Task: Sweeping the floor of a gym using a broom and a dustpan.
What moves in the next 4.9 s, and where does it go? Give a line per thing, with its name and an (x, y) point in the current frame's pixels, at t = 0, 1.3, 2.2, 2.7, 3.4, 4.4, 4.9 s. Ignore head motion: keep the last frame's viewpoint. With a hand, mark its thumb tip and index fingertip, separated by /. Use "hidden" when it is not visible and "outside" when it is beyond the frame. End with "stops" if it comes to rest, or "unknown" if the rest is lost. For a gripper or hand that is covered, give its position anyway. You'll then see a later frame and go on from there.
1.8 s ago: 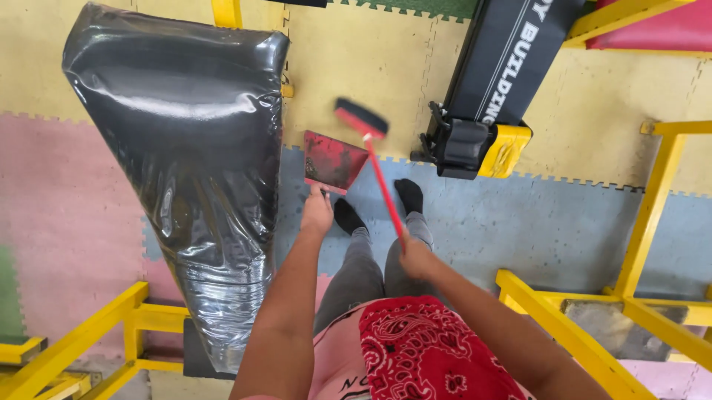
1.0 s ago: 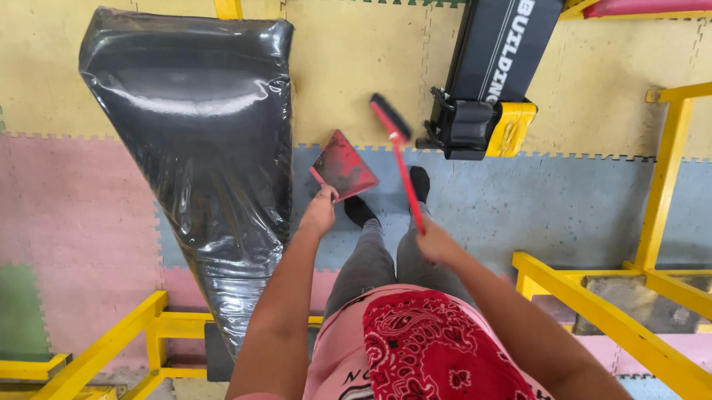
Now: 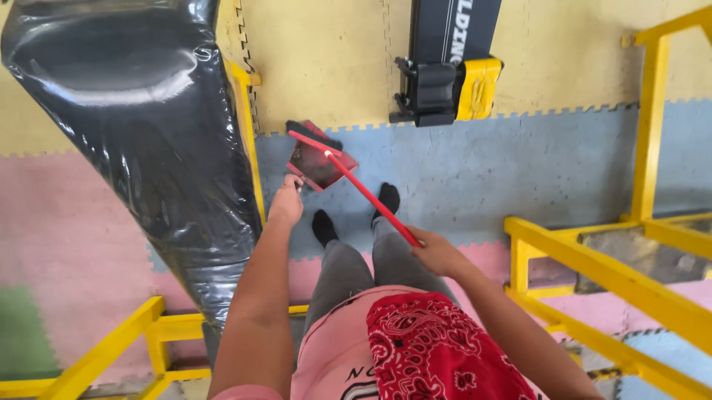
red broom with black bristles: (354, 180) (329, 224) (335, 161) (386, 40) outside outside outside
red long-handled dustpan: (318, 163) (305, 194) (305, 166) (329, 85) outside outside outside
left hand: (297, 191)/(297, 182) (295, 215)/(292, 209) (272, 183)/(268, 180) (292, 117)/(289, 117) outside outside outside
right hand: (413, 248)/(404, 224) (344, 286)/(347, 261) (375, 221)/(380, 225) (443, 90)/(451, 97) outside outside outside

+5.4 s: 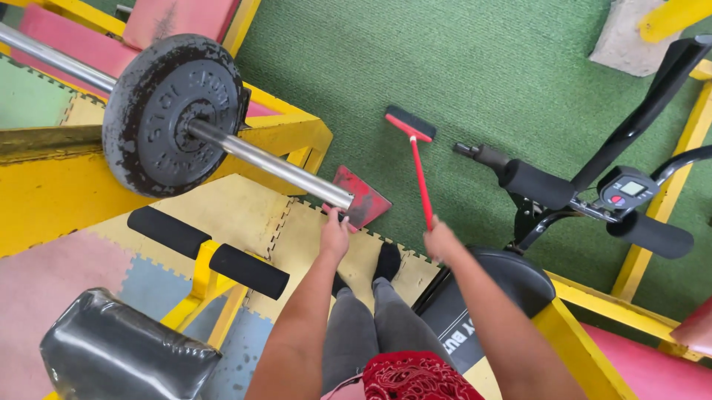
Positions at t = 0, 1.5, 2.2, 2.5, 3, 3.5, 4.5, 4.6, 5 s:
red broom with black bristles: (419, 169) (382, 245) (380, 257) (410, 263) (370, 242) (388, 228) (491, 119) (499, 110) (523, 70)
red long-handled dustpan: (360, 198) (346, 205) (369, 199) (371, 197) (361, 190) (359, 192) (435, 144) (439, 135) (450, 93)
left hand: (346, 218)/(343, 212) (338, 207)/(336, 203) (354, 220)/(356, 215) (358, 222)/(362, 216) (350, 223)/(353, 220) (337, 207)/(338, 206) (417, 151)/(411, 148) (424, 141)/(418, 138) (446, 99)/(442, 96)
right hand: (427, 233)/(429, 221) (389, 303)/(395, 285) (354, 300)/(357, 289) (397, 327)/(404, 307) (362, 299)/(372, 280) (390, 294)/(390, 280) (514, 144)/(520, 150) (519, 131)/(523, 136) (545, 90)/(546, 92)

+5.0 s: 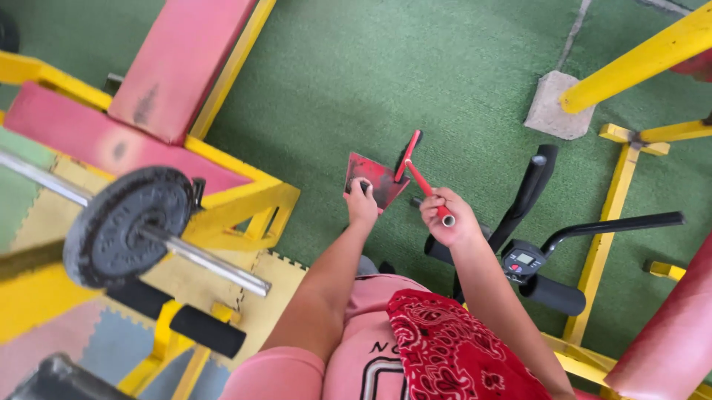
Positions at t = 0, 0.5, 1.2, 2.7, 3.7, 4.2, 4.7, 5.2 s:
red broom with black bristles: (417, 176) (431, 148) (473, 139) (461, 114) (474, 17) (529, 53) (481, 39) (481, 56)
red long-handled dustpan: (375, 181) (389, 154) (423, 140) (442, 69) (439, 21) stops
left hand: (372, 187)/(369, 183) (380, 159)/(377, 156) (404, 140)/(402, 135) (415, 80)/(422, 78) (408, 30)/(411, 25) (429, 39)/(431, 33) stops
right hand: (435, 191)/(436, 193) (445, 165)/(446, 168) (470, 161)/(471, 166) (427, 126)/(428, 128) (471, 59)/(469, 58) (515, 79)/(512, 83) (502, 71)/(498, 73) (467, 85)/(467, 85)

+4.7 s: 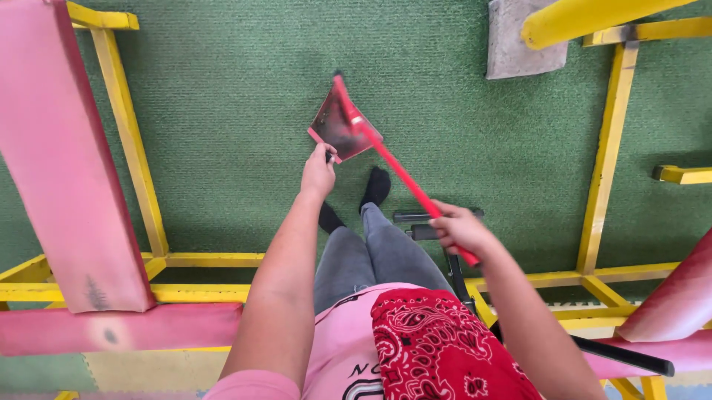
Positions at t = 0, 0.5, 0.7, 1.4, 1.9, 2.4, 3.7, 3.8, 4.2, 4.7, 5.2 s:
red broom with black bristles: (393, 161) (402, 149) (359, 169) (342, 154) (454, 181) (483, 142) (380, 98) (365, 125) (269, 232) (223, 203) (183, 255)
red long-handled dustpan: (340, 128) (336, 127) (329, 125) (277, 104) (332, 57) (464, 51) (438, 62) (432, 73) (368, 140) (277, 201) (249, 215)
left hand: (331, 157)/(331, 152) (332, 159)/(330, 154) (324, 158)/(323, 151) (243, 109)/(242, 103) (296, 64)/(299, 56) (419, 40)/(427, 35) (421, 23)/(423, 26) (412, 30)/(415, 31) (357, 94)/(360, 97) (276, 171)/(281, 174) (256, 180)/(265, 188)
right hand: (433, 224)/(430, 199) (399, 208)/(401, 193) (371, 232)/(378, 207) (361, 211)/(356, 212) (448, 230)/(445, 237) (436, 165)/(439, 160) (278, 92)/(291, 100) (261, 107)/(274, 120) (206, 199)/(217, 201) (156, 165)/(182, 182) (143, 218)/(156, 231)

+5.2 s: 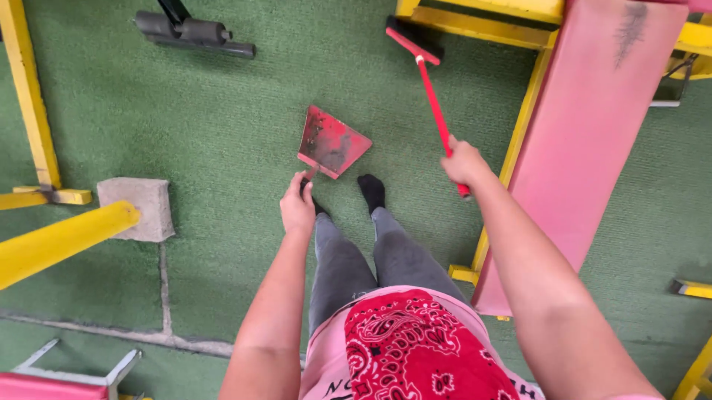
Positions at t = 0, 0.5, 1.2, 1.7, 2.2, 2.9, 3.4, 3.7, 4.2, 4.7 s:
red broom with black bristles: (433, 100) (397, 166) (401, 163) (404, 150) (409, 114) (423, 114) (386, 175) (407, 110) (380, 168) (369, 149)
red long-handled dustpan: (330, 143) (329, 144) (324, 151) (318, 157) (314, 160) (309, 163) (306, 165) (305, 163) (305, 168) (307, 161)
right hand: (446, 160)/(450, 135) (447, 226)/(437, 200) (469, 214)/(455, 188) (438, 202)/(431, 173) (423, 165)/(420, 143) (458, 172)/(450, 145) (454, 212)/(441, 188) (434, 160)/(427, 138) (454, 200)/(439, 173) (400, 199)/(395, 182)

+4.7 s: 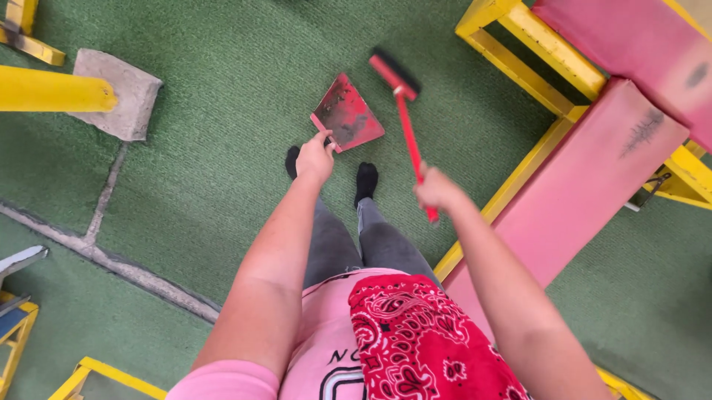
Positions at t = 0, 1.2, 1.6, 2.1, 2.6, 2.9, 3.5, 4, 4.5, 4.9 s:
red broom with black bristles: (408, 130) (342, 205) (413, 257) (369, 237) (362, 265) (395, 246) (268, 255) (227, 281) (204, 281) (157, 299)
red long-handled dustpan: (346, 114) (322, 154) (321, 189) (331, 205) (303, 222) (273, 243) (195, 267) (174, 266) (166, 272) (150, 275)
left hand: (333, 145)/(330, 132) (304, 173)/(304, 163) (293, 201)/(295, 192) (320, 228)/(320, 212) (263, 252)/(260, 242) (231, 279)/(225, 269) (180, 282)/(175, 272) (166, 293)/(158, 283) (171, 296)/(164, 287) (134, 300)/(126, 295)
right hand: (418, 188)/(416, 172) (346, 265)/(353, 239) (420, 319)/(422, 298) (355, 281)/(355, 267) (402, 319)/(396, 308) (427, 272)/(435, 278) (268, 301)/(268, 294) (265, 326)/(263, 308) (221, 321)/(219, 313) (209, 329)/(205, 314)

